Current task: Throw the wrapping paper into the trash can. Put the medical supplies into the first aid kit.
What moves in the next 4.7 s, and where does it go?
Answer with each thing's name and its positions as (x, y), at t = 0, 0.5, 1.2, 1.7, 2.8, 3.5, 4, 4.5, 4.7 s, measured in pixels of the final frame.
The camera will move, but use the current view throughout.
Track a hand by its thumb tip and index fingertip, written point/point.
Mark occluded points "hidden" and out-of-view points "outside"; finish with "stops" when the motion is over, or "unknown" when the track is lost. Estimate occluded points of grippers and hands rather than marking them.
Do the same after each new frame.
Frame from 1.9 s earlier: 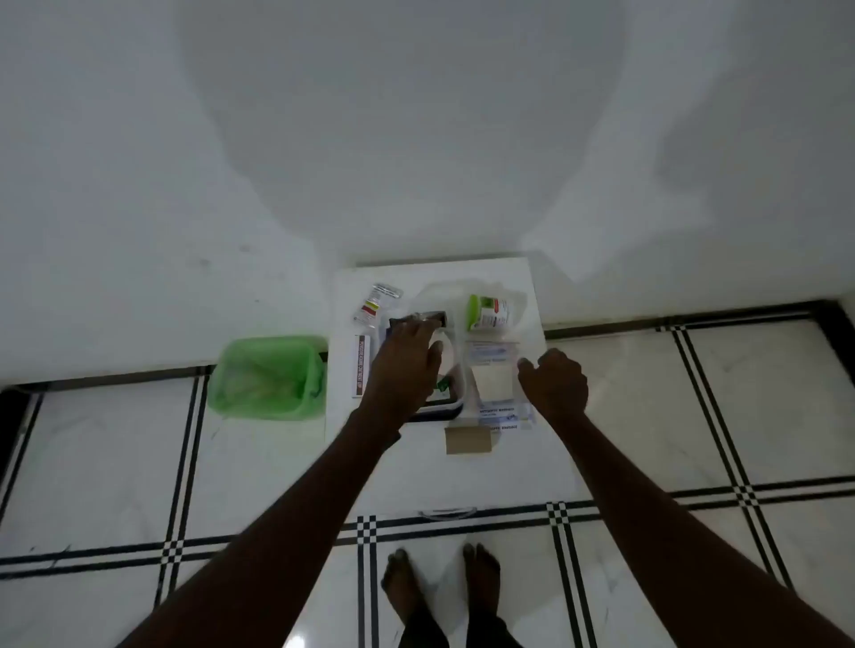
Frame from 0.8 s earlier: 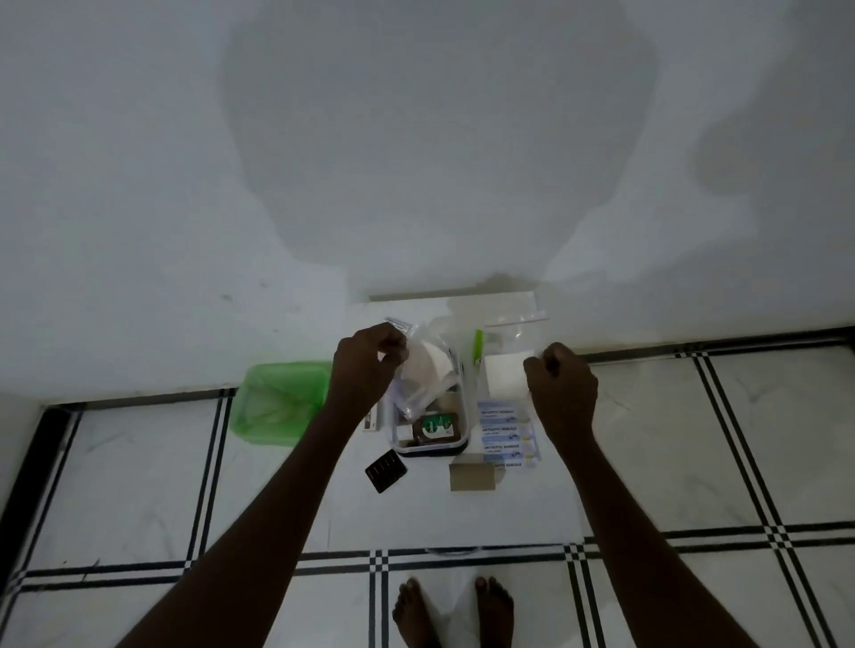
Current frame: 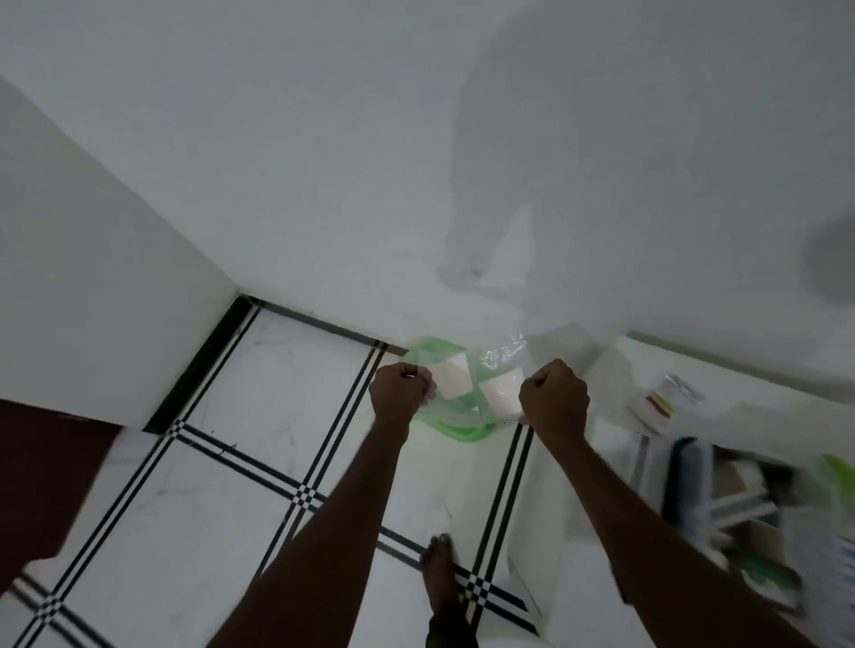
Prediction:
clear plastic wrapper with pinkish paper: (450, 378) (432, 390) (444, 397) (453, 402) stops
clear zip wrapper with white paper: (502, 385) (455, 396) (467, 405) (476, 410) stops
black pill blister pack: (646, 583) (646, 583) (646, 583) (646, 583) (656, 578) (745, 460) (762, 458) hidden hidden
tan bandage roll: outside outside outside outside (826, 631) (735, 531) (754, 540) stops
left hand: (424, 377)/(431, 380) (424, 398)/(426, 394) (455, 359)/(467, 361) (717, 497)/(737, 504) (683, 609)/(657, 549) (726, 466)/(754, 443) (728, 469)/(751, 465) (756, 466)/(752, 452) (756, 475)/(759, 461)
right hand: (535, 384)/(534, 384) (464, 399)/(468, 402) (493, 349)/(488, 354) outside/(843, 496) outside/(854, 627) (748, 559)/(744, 507) (781, 568)/(797, 543) (759, 573)/(772, 540) (768, 572)/(773, 540)

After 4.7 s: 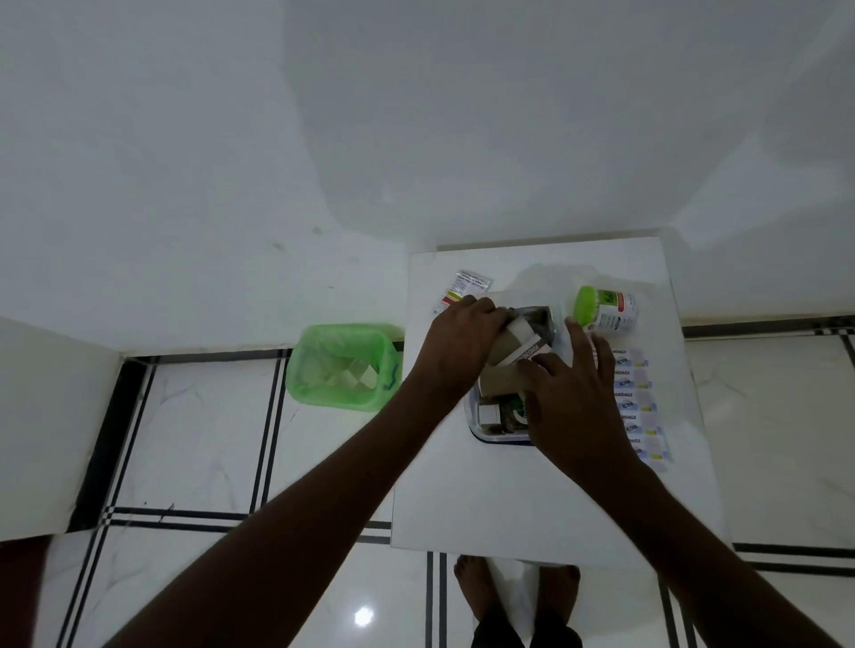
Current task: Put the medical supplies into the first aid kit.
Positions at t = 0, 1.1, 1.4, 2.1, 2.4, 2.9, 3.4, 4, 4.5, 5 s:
long white ointment box with red stripe: hidden (429, 343) (431, 346) (436, 356) (426, 347) (438, 346) (527, 331) (553, 346) (548, 351) (552, 342)
white jar with green lid: (605, 310) (605, 310) (605, 310) (596, 314) (586, 259) (508, 339) stops
left hand: (493, 325)/(504, 313) (443, 352)/(420, 332) (447, 355)/(421, 334) (444, 353)/(427, 341) (434, 345)/(416, 327) (446, 341)/(430, 323) (499, 336)/(503, 312) (494, 344)/(480, 322) (494, 342)/(484, 317) (461, 299)/(453, 287)
right hand: (527, 403)/(531, 375) (453, 293)/(469, 266) (462, 284)/(471, 257) (587, 333)/(601, 308) (577, 292)/(599, 243) (512, 351)/(508, 320) (533, 288)/(537, 298) (544, 327)/(569, 304) (549, 342)/(552, 301) (583, 408)/(648, 368)

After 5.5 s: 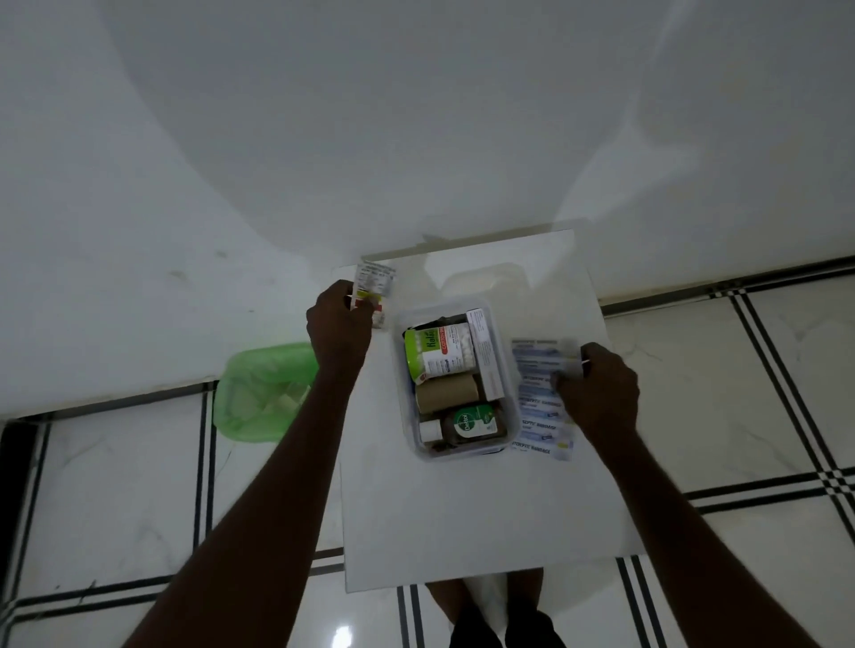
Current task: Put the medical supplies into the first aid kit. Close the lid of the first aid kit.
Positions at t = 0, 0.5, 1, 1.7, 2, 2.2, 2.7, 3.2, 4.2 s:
silver pill strip with red and yellow stripe: (370, 290) (462, 412) (467, 435) hidden hidden hidden hidden hidden hidden
sheet of antiseptic bandages: (545, 397) (522, 399) (427, 406) (431, 404) (435, 399) (432, 404) (432, 404) (432, 404) hidden
black lid with FIRST AID label: (470, 453) (470, 453) (470, 453) (470, 453) (470, 453) (470, 453) (474, 450) (519, 359) (472, 361)
left hand: (372, 300)/(365, 300) (441, 399)/(447, 387) (430, 377)/(416, 345) (439, 385)/(421, 330) (430, 380)/(419, 323) (401, 375)/(380, 344) (390, 397)/(391, 391) (416, 386)/(413, 381) (422, 359)/(411, 357)
right hand: (556, 378)/(573, 371) (568, 310)/(571, 307) (471, 345)/(479, 332) (452, 382)/(466, 329) (461, 377)/(473, 323) (541, 362)/(544, 336) (513, 405)/(513, 406) (536, 353)/(539, 323) (519, 353)/(519, 346)

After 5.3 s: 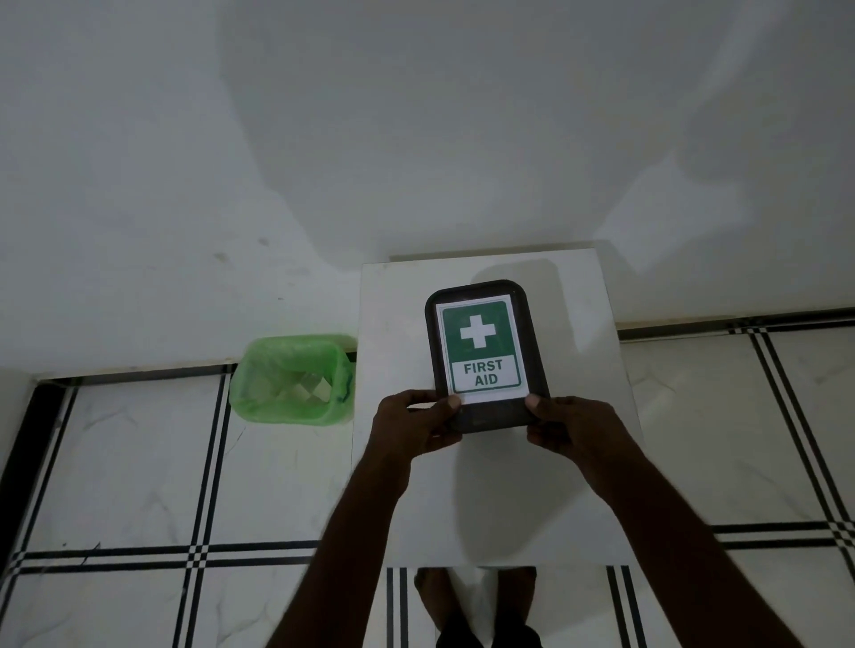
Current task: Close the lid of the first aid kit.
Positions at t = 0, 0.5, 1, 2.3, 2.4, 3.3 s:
black lid with FIRST AID label: (485, 355) (487, 353) (489, 350) (487, 360) (487, 360) (497, 325)
clear plastic first aid box: (485, 366) (486, 361) (490, 358) (490, 368) (490, 368) (496, 333)
left hand: (459, 404)/(444, 401) (463, 392)/(435, 384) (450, 292)/(436, 305) (445, 409)/(441, 413) (443, 409)/(441, 412) (459, 344)/(455, 325)
right hand: (528, 401)/(531, 408) (521, 392)/(541, 403) (502, 274)/(514, 289) (535, 398)/(539, 407) (535, 396)/(537, 406) (529, 331)/(530, 321)

